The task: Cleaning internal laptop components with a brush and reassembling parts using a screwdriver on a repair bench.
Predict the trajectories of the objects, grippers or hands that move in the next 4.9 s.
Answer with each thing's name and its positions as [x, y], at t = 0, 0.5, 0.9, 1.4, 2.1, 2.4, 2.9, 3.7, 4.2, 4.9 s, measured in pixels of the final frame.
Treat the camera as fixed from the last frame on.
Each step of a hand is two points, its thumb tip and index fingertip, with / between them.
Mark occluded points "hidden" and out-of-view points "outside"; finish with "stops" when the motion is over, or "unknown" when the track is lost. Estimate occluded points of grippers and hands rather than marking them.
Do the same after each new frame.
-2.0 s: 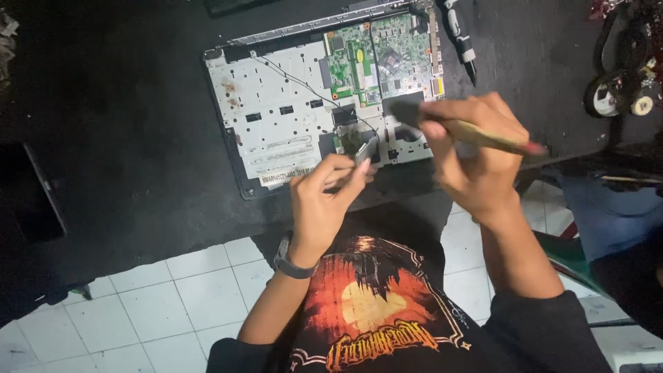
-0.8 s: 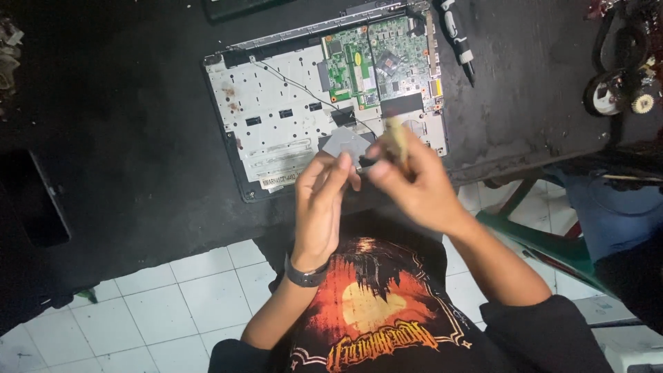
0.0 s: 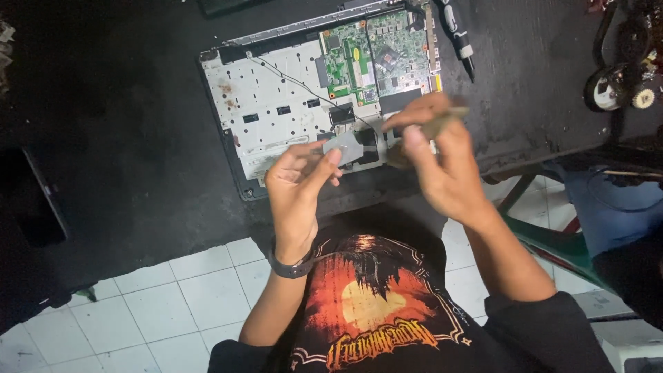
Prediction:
wooden-handled paintbrush: [427, 132] [450, 133] [458, 116] [435, 164] [526, 57] [497, 46] [500, 59] stops
small silver heatsink plate: [344, 149] [344, 152] [354, 151] [340, 138] [329, 155] [350, 167] [390, 168] [390, 57] stops
left hand: [336, 154]/[329, 145] [344, 157]/[332, 156] [347, 158]/[336, 160] [331, 145]/[328, 148] [322, 167]/[310, 164] [338, 175]/[329, 179] [380, 169]/[376, 170] [390, 70]/[377, 41] [384, 62]/[372, 35] [384, 61]/[371, 33]
right hand: [411, 127]/[384, 125] [423, 125]/[410, 119] [421, 110]/[407, 111] [398, 148]/[390, 141] [513, 48]/[511, 81] [494, 49]/[548, 34] [409, 157]/[381, 137] [398, 61]/[401, 39] [394, 57]/[398, 36] [400, 50]/[402, 35]

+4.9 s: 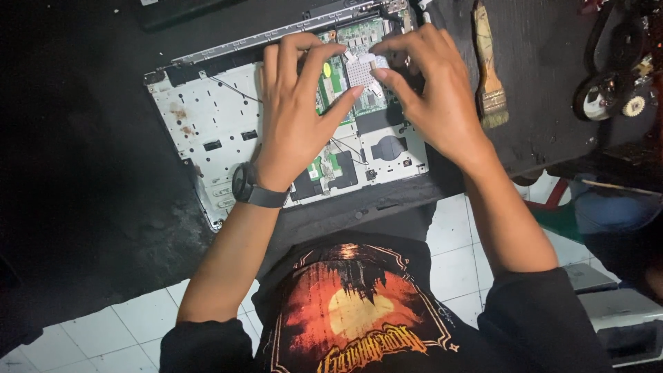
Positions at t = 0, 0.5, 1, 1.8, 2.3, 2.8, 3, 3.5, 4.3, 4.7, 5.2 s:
black and white screwdriver: [425, 10] [425, 10] [425, 10] [425, 10] [425, 10] [425, 10] [425, 10] [425, 10] [425, 10] [499, 181] [482, 225]
left hand: [359, 83]/[342, 53] [359, 83]/[340, 52] [359, 83]/[340, 52] [359, 84]/[338, 54] [317, 58]/[328, 46] [259, 42]/[259, 34] outside outside [181, 80]/[167, 84] [355, 193]/[347, 154] [362, 197]/[349, 156]
right hand: [377, 70]/[378, 52] [376, 70]/[376, 53] [376, 71]/[378, 51] [419, 47]/[417, 36] [464, 40]/[470, 39] [441, 53]/[457, 48] [443, 53]/[457, 51] [444, 52]/[460, 49] [452, 65]/[489, 16] [482, 202]/[484, 144] [430, 209]/[566, 246]

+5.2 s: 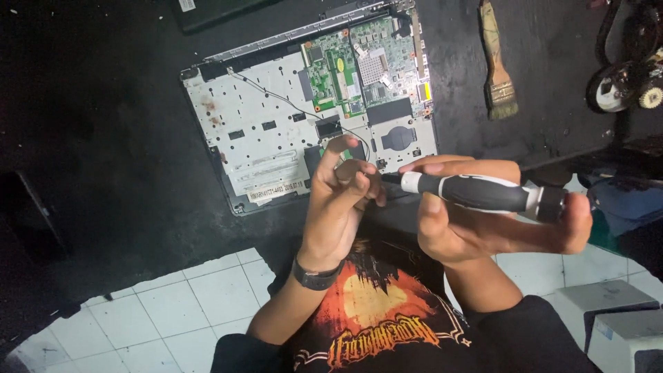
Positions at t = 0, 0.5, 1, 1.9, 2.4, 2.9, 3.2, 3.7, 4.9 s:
black and white screwdriver: [471, 192] [457, 193] [475, 72] [439, 77] [425, 82] [417, 81] [419, 89] [415, 72] [424, 69]
left hand: [365, 176]/[356, 141] [364, 165]/[346, 139] [367, 82]/[369, 56] [372, 69]/[372, 46] [374, 72]/[370, 48] [372, 72]/[369, 48] [372, 73]/[369, 49] [374, 74]/[372, 46] [375, 73]/[351, 48]
right hand: [423, 179]/[535, 192] [410, 179]/[512, 199] [448, 76]/[541, 72] [414, 84]/[464, 66] [391, 89]/[434, 77] [394, 89]/[418, 80] [392, 88]/[421, 91] [399, 89]/[417, 62] [396, 86]/[434, 54]

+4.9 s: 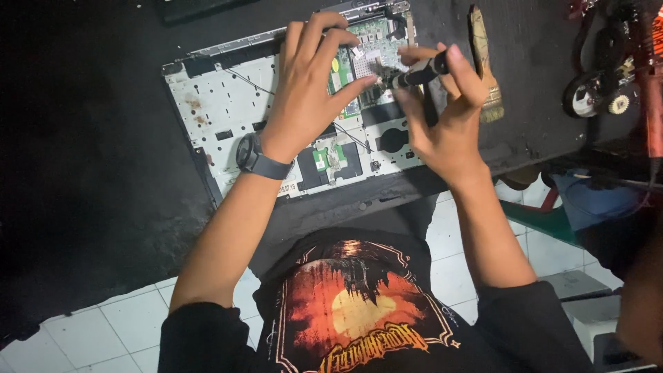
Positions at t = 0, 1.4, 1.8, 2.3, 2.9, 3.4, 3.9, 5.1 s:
black and white screwdriver: [421, 73] [414, 77] [417, 79] [419, 77] [415, 74] [418, 77] [411, 95] [402, 97]
left hand: [376, 75]/[353, 48] [373, 76]/[356, 48] [372, 76]/[355, 49] [373, 78]/[353, 49] [374, 76]/[350, 52] [371, 75]/[346, 55] [349, 57]/[345, 39] outside
right hand: [398, 89]/[447, 58] [408, 93]/[440, 63] [398, 88]/[448, 67] [409, 85]/[448, 66] [402, 93]/[446, 61] [411, 91]/[448, 69] [395, 103]/[458, 70] [384, 109]/[440, 71]

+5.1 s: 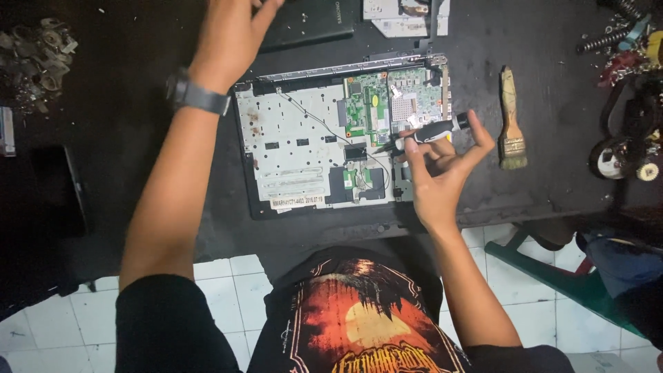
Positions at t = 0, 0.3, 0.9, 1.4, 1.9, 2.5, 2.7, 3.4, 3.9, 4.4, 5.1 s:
black and white screwdriver: [428, 133] [439, 134] [468, 240] [470, 235] [458, 239] [467, 60] [445, 64] [425, 65] [418, 71] [408, 73] [415, 69]
left hand: outside/[263, 6] [294, 63]/[289, 66] [371, 190]/[370, 169] [371, 190]/[369, 170] [375, 190]/[373, 174] [409, 173]/[401, 126] [409, 169]/[394, 128] [409, 165]/[392, 125] [408, 165]/[397, 116] [409, 167]/[400, 111] [409, 166]/[401, 110]
right hand: [411, 141]/[464, 115] [419, 141]/[477, 119] [458, 217]/[566, 243] [436, 217]/[542, 237] [404, 222]/[497, 246] [447, 62]/[512, 59] [426, 73]/[475, 57] [405, 76]/[446, 54] [392, 79]/[433, 64] [399, 83]/[424, 69] [398, 76]/[436, 57]

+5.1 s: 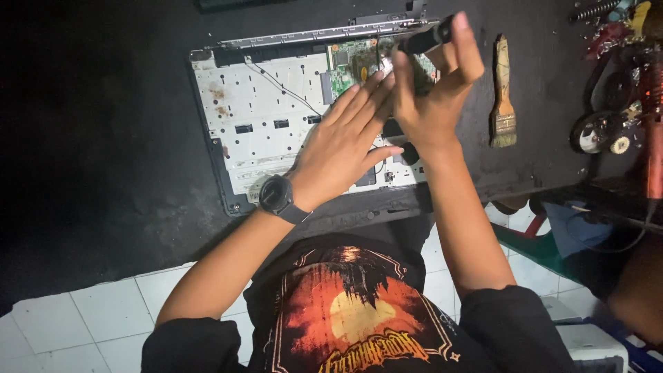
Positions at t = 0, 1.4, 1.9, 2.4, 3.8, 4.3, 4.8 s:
black and white screwdriver: [425, 40] [425, 32] [410, 36] [421, 30] [521, 50] [535, 47] [539, 46]
left hand: [405, 151]/[397, 88] [405, 150]/[397, 89] [405, 149]/[391, 99] [407, 149]/[396, 91] [412, 119]/[413, 81] [295, 162]/[292, 125] [311, 160]/[290, 108]
right hand: [398, 48]/[457, 27] [406, 45]/[464, 17] [377, 44]/[432, 18] [403, 47]/[451, 17] [507, 57]/[600, 46] [505, 53]/[594, 24] [510, 57]/[590, 20]

